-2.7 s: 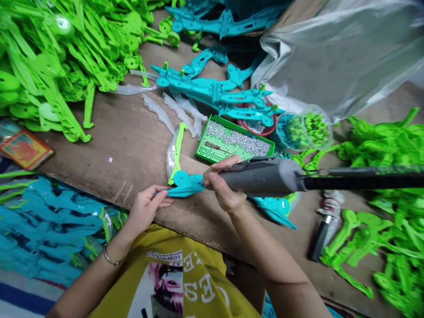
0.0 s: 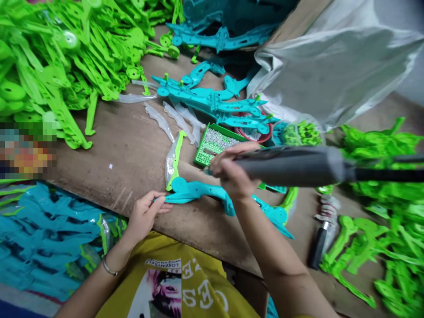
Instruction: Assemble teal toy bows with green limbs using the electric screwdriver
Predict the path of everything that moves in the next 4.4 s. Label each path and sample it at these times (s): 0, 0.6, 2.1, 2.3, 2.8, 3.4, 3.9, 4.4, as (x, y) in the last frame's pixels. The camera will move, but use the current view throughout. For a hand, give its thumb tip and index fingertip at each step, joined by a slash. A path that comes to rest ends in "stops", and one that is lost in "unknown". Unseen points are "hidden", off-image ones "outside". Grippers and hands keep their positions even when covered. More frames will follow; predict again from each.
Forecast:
gray electric screwdriver: hidden (277, 158) (257, 195) (342, 189) (311, 164) (335, 170) (296, 194) hidden
teal toy bow with green limbs: (224, 196) (233, 195) (221, 194) stops
left hand: (166, 197)/(167, 198) (193, 201)/(190, 181) (201, 192)/(200, 185) (196, 194)/(193, 184) (193, 192)/(191, 183) (199, 196)/(193, 182) (202, 195)/(195, 185) (201, 195)/(195, 185)

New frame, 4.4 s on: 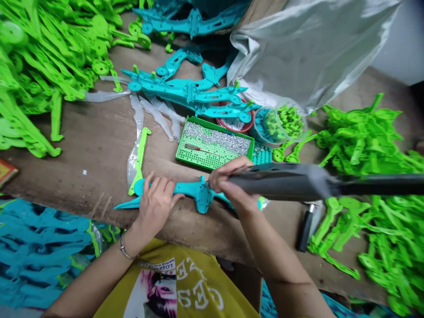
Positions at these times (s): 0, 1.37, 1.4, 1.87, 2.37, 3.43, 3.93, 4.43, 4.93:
gray electric screwdriver: hidden (361, 183) (369, 187) (380, 204) (378, 206) (321, 223) (364, 216) (304, 162) (308, 159)
left hand: (183, 193)/(177, 183) (235, 131)/(233, 134) (235, 132)/(234, 134) (232, 129)/(230, 132) (220, 136)/(224, 138) (229, 194)/(231, 195) (223, 204)/(225, 199) (221, 207)/(228, 197) (217, 210)/(228, 196)

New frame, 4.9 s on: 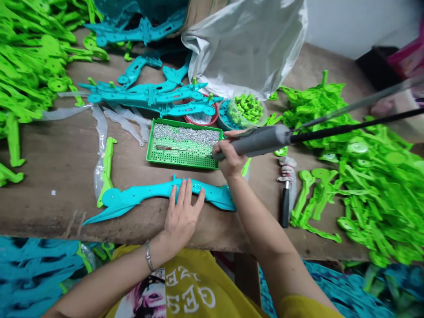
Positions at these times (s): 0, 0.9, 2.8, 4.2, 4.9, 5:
gray electric screwdriver: (255, 141) (265, 190) (244, 179) (241, 206) (243, 194) (243, 192)
left hand: (196, 205)/(203, 190) (196, 206)/(203, 189) (178, 209)/(164, 183) stops
right hand: (222, 140)/(228, 136) (215, 183)/(222, 177) (195, 183)/(202, 177) (194, 202)/(200, 189) unknown

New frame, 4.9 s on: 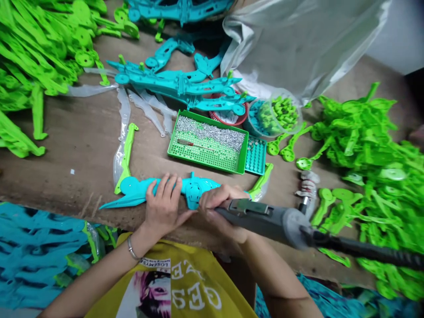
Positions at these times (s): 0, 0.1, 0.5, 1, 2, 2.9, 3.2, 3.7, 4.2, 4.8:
gray electric screwdriver: (297, 213) (296, 211) (296, 150) (292, 149) (365, 223) outside outside outside outside (371, 242)
left hand: (196, 208)/(183, 179) (196, 208)/(182, 179) (196, 208)/(185, 178) (195, 206)/(185, 178) (192, 206)/(183, 178) (232, 243)/(227, 245) (233, 228)/(234, 225) (230, 224)/(225, 205) (237, 227)/(245, 209) (225, 206)/(226, 191)

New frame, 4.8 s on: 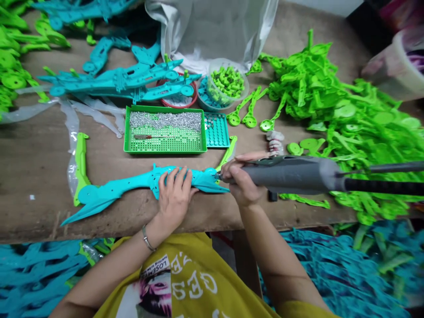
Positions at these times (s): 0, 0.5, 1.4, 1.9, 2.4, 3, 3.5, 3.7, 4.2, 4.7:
gray electric screwdriver: (291, 176) (248, 152) (232, 111) (230, 112) (314, 192) (279, 192) (249, 140) (231, 133) (215, 130) (215, 130)
teal toy bow with green limbs: (158, 179) (157, 178) (156, 179) (157, 180) (158, 180) (158, 181) (156, 182) (152, 185) (155, 179) (147, 170)
left hand: (195, 186)/(192, 172) (194, 185)/(191, 172) (193, 186)/(192, 173) (200, 190)/(191, 172) (212, 190)/(200, 166) (212, 187)/(200, 168) (206, 204)/(203, 181) (145, 205)/(142, 181) (115, 194)/(119, 177) (93, 183)/(94, 168)
right hand: (233, 166)/(240, 162) (211, 171)/(214, 162) (199, 116)/(206, 114) (199, 116)/(206, 112) (249, 186)/(255, 175) (229, 188)/(236, 185) (205, 154)/(212, 145) (191, 147)/(198, 136) (201, 194)/(205, 179) (214, 180)/(213, 178)

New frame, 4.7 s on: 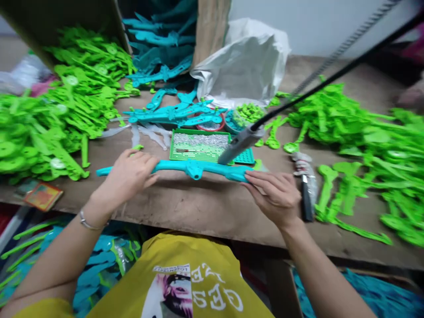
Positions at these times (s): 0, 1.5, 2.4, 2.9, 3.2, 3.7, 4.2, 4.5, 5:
teal toy bow with green limbs: (193, 169) (192, 190) (167, 189) (169, 188) (172, 187) (180, 186) (189, 184) (195, 184) (214, 181)
left hand: (160, 172)/(160, 164) (183, 193)/(191, 177) (233, 204)/(232, 199) (254, 212)/(247, 202) (262, 209)/(252, 207) (252, 213)/(249, 194) (212, 187)/(208, 181) (216, 188)/(209, 186) (158, 196)/(146, 192)
right hand: (244, 182)/(244, 179) (246, 208)/(261, 206) (234, 208)/(241, 202) (258, 211)/(266, 204) (267, 210)/(271, 203) (297, 193)/(301, 188) unknown

